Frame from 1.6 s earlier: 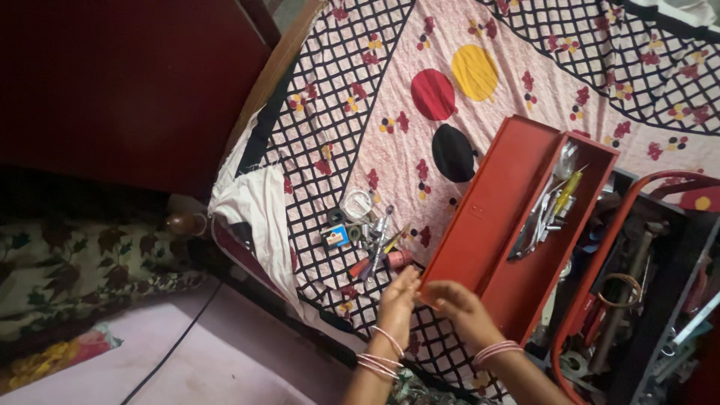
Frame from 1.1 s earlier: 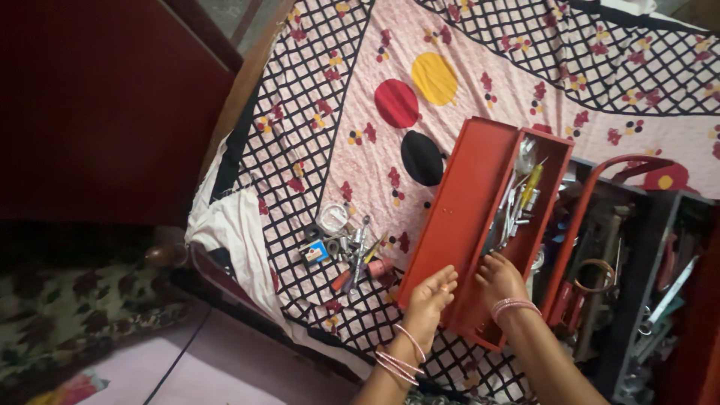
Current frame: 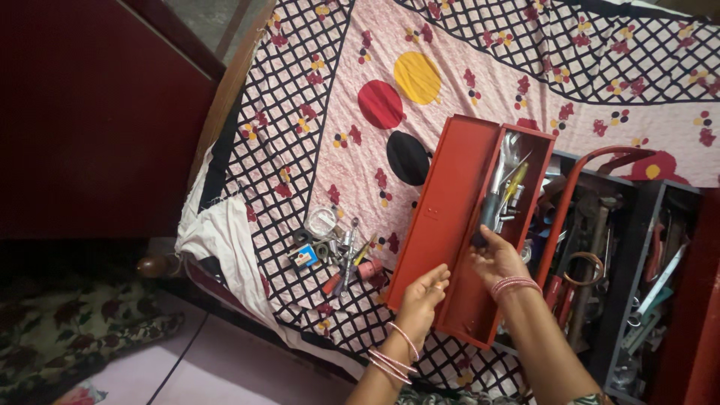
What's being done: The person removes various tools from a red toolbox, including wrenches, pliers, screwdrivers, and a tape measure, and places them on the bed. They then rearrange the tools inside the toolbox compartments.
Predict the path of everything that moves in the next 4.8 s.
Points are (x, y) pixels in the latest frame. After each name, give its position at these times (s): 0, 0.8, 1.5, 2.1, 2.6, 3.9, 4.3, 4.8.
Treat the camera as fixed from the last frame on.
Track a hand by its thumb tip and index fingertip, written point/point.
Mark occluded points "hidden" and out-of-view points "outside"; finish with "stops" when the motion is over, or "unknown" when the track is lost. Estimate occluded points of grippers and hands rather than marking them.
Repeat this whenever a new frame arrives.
ratchet wrench with black handle: (495, 194) (496, 240) (490, 294) (440, 320) (423, 351) (357, 340) (344, 322) (332, 279)
left hand: (442, 286)/(445, 267) (463, 291)/(467, 275) (497, 322)/(500, 311) (467, 368)/(454, 331) (437, 377)/(451, 363) (354, 335)/(374, 347) (363, 330)/(364, 319) (351, 295)/(345, 283)
right hand: (484, 226)/(483, 234) (505, 279)/(493, 286) (493, 362)/(484, 347) (447, 403)/(448, 363) outside/(443, 384) outside/(381, 404) (355, 392)/(358, 373) (344, 328)/(346, 320)

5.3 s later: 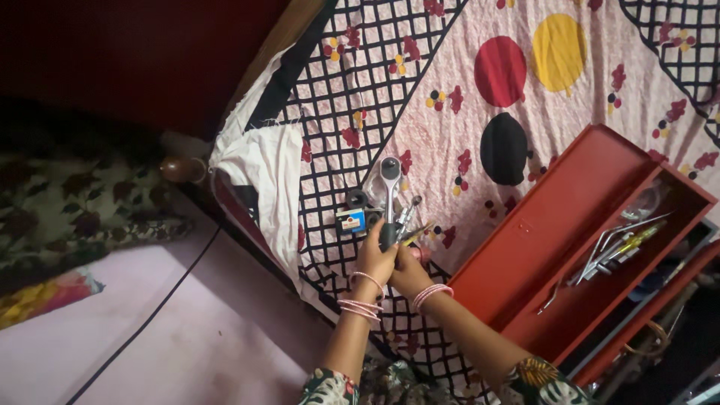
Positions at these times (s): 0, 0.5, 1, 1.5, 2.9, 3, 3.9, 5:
thin metal tool with angled tip: (576, 276) (576, 276) (576, 276) (576, 276) (579, 262) (551, 257) (382, 219) (375, 229)
left hand: (396, 245)/(381, 220) (380, 250)/(372, 230) (432, 281)/(430, 258) (531, 298)/(538, 276) (568, 312)/(570, 297) (544, 303)/(545, 291) (391, 256)/(391, 248) (547, 321)/(555, 298)
right hand: (380, 268)/(387, 256) (386, 282)/(386, 253) (424, 291)/(419, 269) (526, 288)/(529, 274) (557, 317)/(556, 296) (540, 313)/(537, 291) (395, 278)/(390, 252) (553, 306)/(556, 297)

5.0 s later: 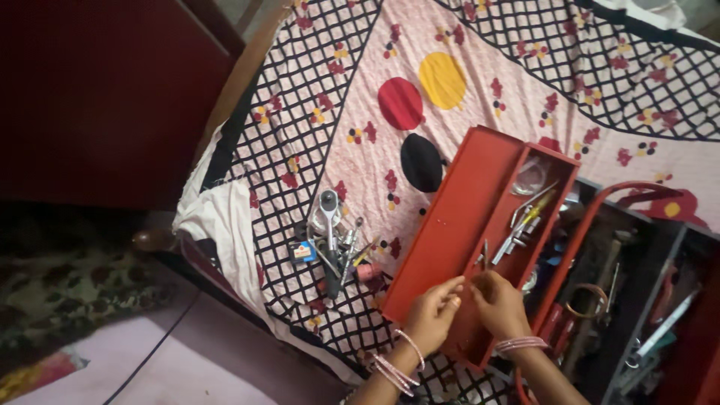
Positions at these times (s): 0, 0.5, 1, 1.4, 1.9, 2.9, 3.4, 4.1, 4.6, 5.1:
curved flat metal lever: (486, 255) (486, 253) (485, 281) (451, 308) (400, 311) (323, 272) (319, 265) hidden hidden hidden
left hand: (457, 298)/(461, 277) (462, 318)/(466, 295) (466, 325)/(467, 301) (441, 340)/(451, 328) (410, 345)/(419, 338) (339, 299)/(341, 292) (330, 293)/(330, 282) (357, 306)/(356, 293) (458, 296)/(464, 278) (463, 292)/(464, 276)
right hand: (474, 288)/(476, 279) (473, 290)/(481, 287) (482, 313)/(473, 299) (450, 352)/(442, 326) (416, 357)/(410, 329) (341, 289)/(339, 283) (335, 286)/(336, 274) (354, 309)/(347, 297) (471, 278)/(476, 264) (473, 268)/(480, 252)

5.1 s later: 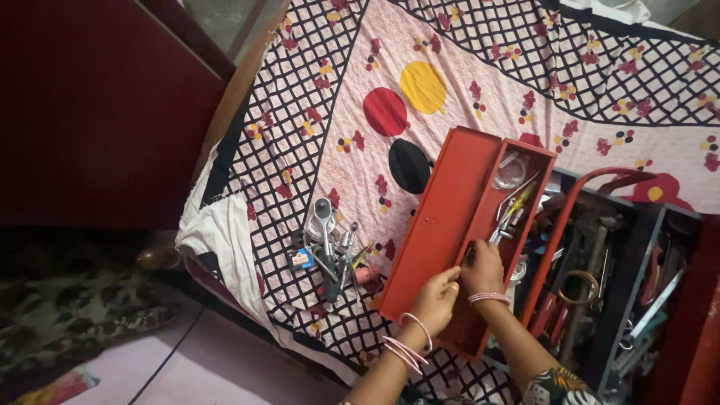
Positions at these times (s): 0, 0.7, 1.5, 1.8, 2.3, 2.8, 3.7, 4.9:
left hand: (456, 284)/(457, 268) (458, 283)/(460, 268) (442, 258)/(463, 258) (446, 253)/(471, 259) (442, 249)/(466, 253) (441, 248)/(464, 251) (444, 250)/(466, 255) (448, 251)/(461, 250)
right hand: (467, 260)/(473, 245) (469, 265)/(470, 251) (477, 275)/(473, 259) (504, 251)/(499, 240) (503, 237)/(501, 235) (503, 239)/(500, 236) (470, 272)/(473, 254) (506, 222)/(516, 216)

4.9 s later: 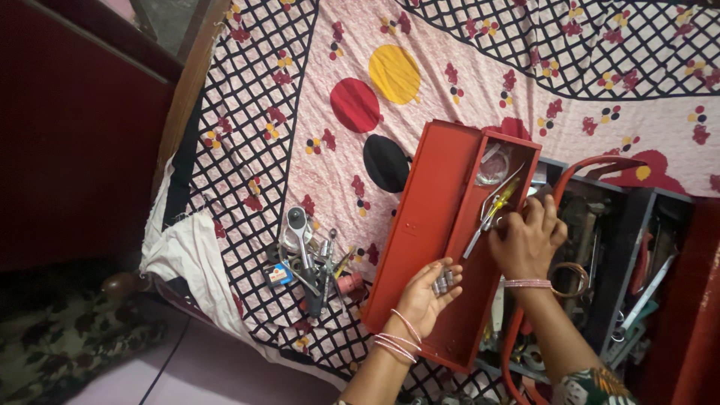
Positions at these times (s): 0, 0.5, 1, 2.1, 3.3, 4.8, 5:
handful of small metal sockets: (443, 282) (443, 274) (441, 283) (438, 279) (437, 276) (335, 264) (332, 261)
left hand: (435, 264)/(448, 262) (433, 257)/(449, 264) (432, 260)/(446, 269) (426, 256)/(443, 257) (425, 252)/(443, 256) (328, 265)/(329, 252) (327, 266)/(327, 256)
right hand: (495, 228)/(506, 222) (441, 285)/(451, 271) (486, 251)/(484, 244) (488, 239)/(505, 207) (444, 299)/(452, 253) (336, 274)/(335, 252) (336, 274)/(336, 250)

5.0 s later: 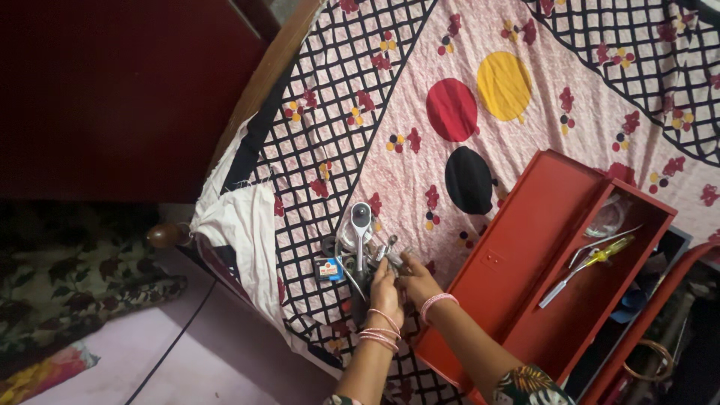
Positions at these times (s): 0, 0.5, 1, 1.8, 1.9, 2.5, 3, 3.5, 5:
handful of small metal sockets: (394, 264) (390, 254) (414, 258) stops
yellow screwdriver: (601, 255) (601, 255) (601, 255) (604, 253) (602, 251) (562, 283) (416, 292) (385, 281) (394, 294)
left hand: (390, 269)/(388, 257) (389, 275)/(391, 261) (430, 284)/(439, 268) (525, 319)/(534, 304) (522, 320)/(532, 305) (511, 325)/(523, 310) (424, 314)/(435, 305) (381, 304)/(378, 286) (458, 310)/(453, 286)
right hand: (398, 280)/(400, 254) (401, 288)/(398, 257) (463, 311)/(457, 269) (571, 270)/(576, 256) (575, 267)/(575, 258) (567, 340)/(573, 313) (429, 325)/(422, 320) (405, 336)/(396, 323) (549, 283)/(577, 282)

